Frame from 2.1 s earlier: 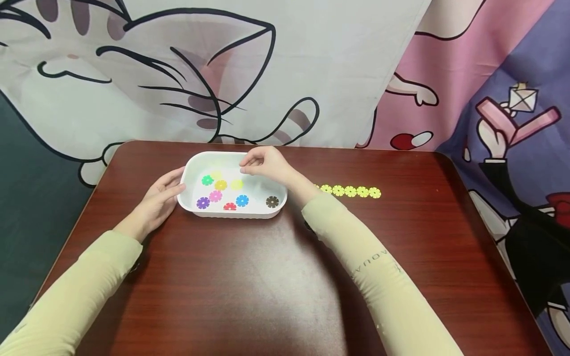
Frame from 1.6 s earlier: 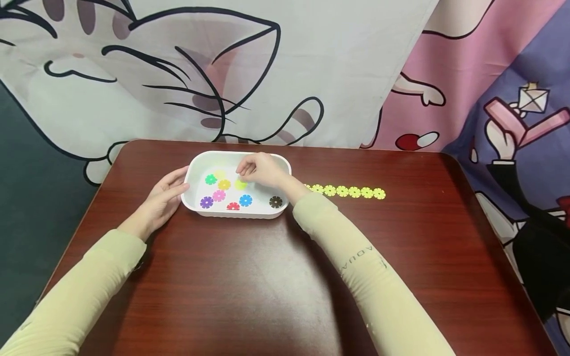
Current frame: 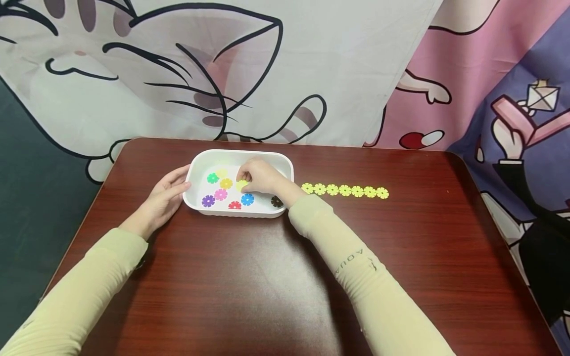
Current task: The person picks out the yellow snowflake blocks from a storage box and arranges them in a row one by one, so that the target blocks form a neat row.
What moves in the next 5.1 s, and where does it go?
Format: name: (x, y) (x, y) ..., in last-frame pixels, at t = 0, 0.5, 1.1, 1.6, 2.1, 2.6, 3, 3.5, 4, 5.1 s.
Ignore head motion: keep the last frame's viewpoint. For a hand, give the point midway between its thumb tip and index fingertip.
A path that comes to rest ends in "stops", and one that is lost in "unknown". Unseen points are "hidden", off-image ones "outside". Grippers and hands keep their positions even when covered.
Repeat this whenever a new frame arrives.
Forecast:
yellow snowflake block: (243, 185) (243, 184) (240, 182) (238, 170) (252, 162) (285, 157) (320, 155) (353, 165) (382, 176) (394, 193)
right hand: (238, 187) (239, 186) (236, 179) (234, 166) (251, 157) (285, 152) (323, 149) (355, 160) (385, 171) (397, 190)

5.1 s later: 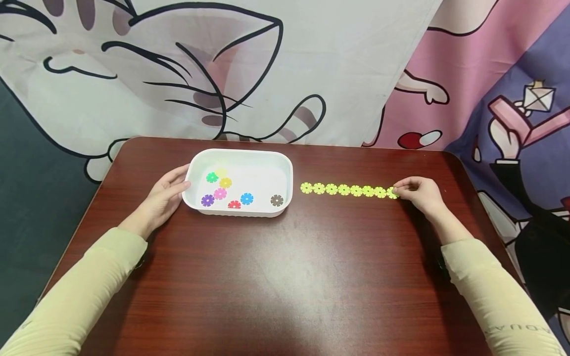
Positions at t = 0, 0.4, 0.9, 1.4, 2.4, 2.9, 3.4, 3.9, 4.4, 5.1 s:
right hand: (395, 190) (395, 191) (395, 190) (395, 189) (372, 173) (347, 167) (321, 168) (298, 166) (271, 163) (235, 169)

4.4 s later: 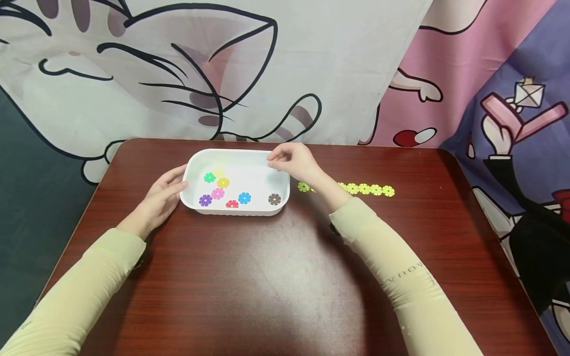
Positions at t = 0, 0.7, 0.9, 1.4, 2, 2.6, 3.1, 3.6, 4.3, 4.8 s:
right hand: (268, 162) (232, 169) (224, 172) (213, 173) (212, 171) (212, 173) (214, 177) (214, 174) (214, 169) (214, 165)

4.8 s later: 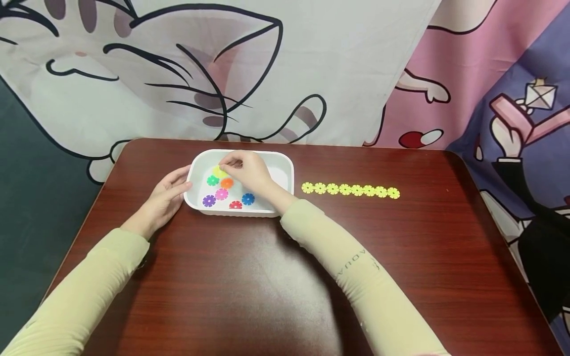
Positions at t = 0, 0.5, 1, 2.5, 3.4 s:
yellow snowflake block: (220, 171) (250, 174) (289, 172) (407, 186) (406, 194)
right hand: (218, 166) (249, 167) (291, 165) (412, 182) (411, 189)

